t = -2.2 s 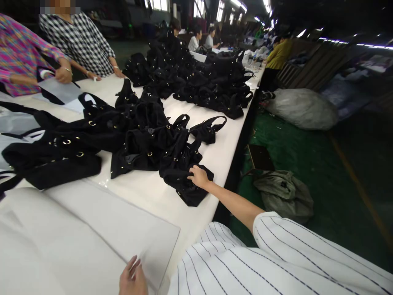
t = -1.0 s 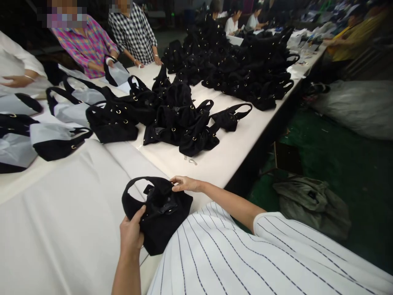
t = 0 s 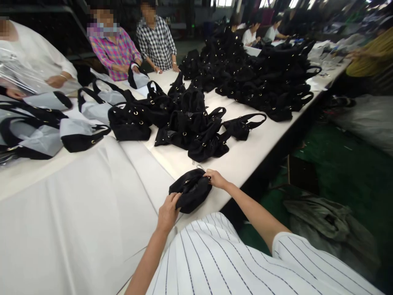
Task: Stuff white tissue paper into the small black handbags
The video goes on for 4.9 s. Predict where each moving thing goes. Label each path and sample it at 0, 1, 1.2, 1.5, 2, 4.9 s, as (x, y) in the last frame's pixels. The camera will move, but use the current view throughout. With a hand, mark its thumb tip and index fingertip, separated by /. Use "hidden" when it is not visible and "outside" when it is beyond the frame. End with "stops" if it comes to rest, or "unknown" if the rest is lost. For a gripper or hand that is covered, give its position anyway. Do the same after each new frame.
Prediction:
white tissue paper sheet: (80, 221) (80, 221) (80, 221) (80, 221) (59, 237) (193, 156)
right hand: (206, 180)/(202, 178) outside/(98, 294) (97, 226)/(119, 222) (136, 199)/(139, 184) (127, 191)/(129, 186) (174, 153)/(148, 148)

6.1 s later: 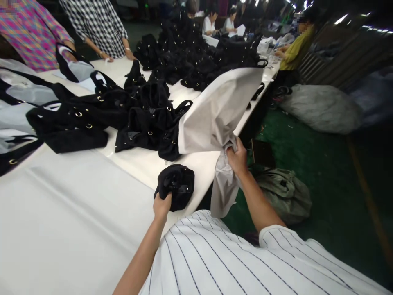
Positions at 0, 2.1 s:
small black handbag: (176, 186) (126, 221)
left hand: (171, 190)/(167, 190) (122, 239)/(119, 233)

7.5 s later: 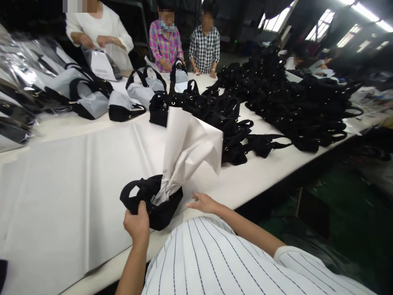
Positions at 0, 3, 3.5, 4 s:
small black handbag: (157, 206) (173, 213) (178, 213) (176, 199)
white tissue paper sheet: (184, 160) hidden (176, 195) (160, 210)
left hand: (144, 201)/(140, 205) (165, 192)/(161, 188) (165, 195)/(161, 188) (158, 195)/(152, 189)

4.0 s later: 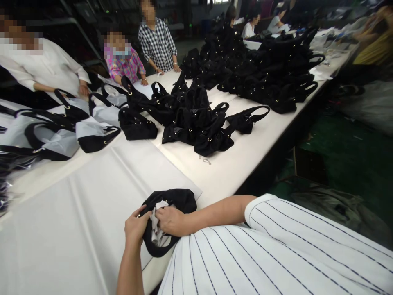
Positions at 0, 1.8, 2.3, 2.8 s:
small black handbag: (172, 206) (166, 215) (170, 212) (170, 214)
left hand: (152, 210)/(146, 206) (141, 219)/(153, 208) (144, 220)/(154, 209) (151, 223)/(158, 214)

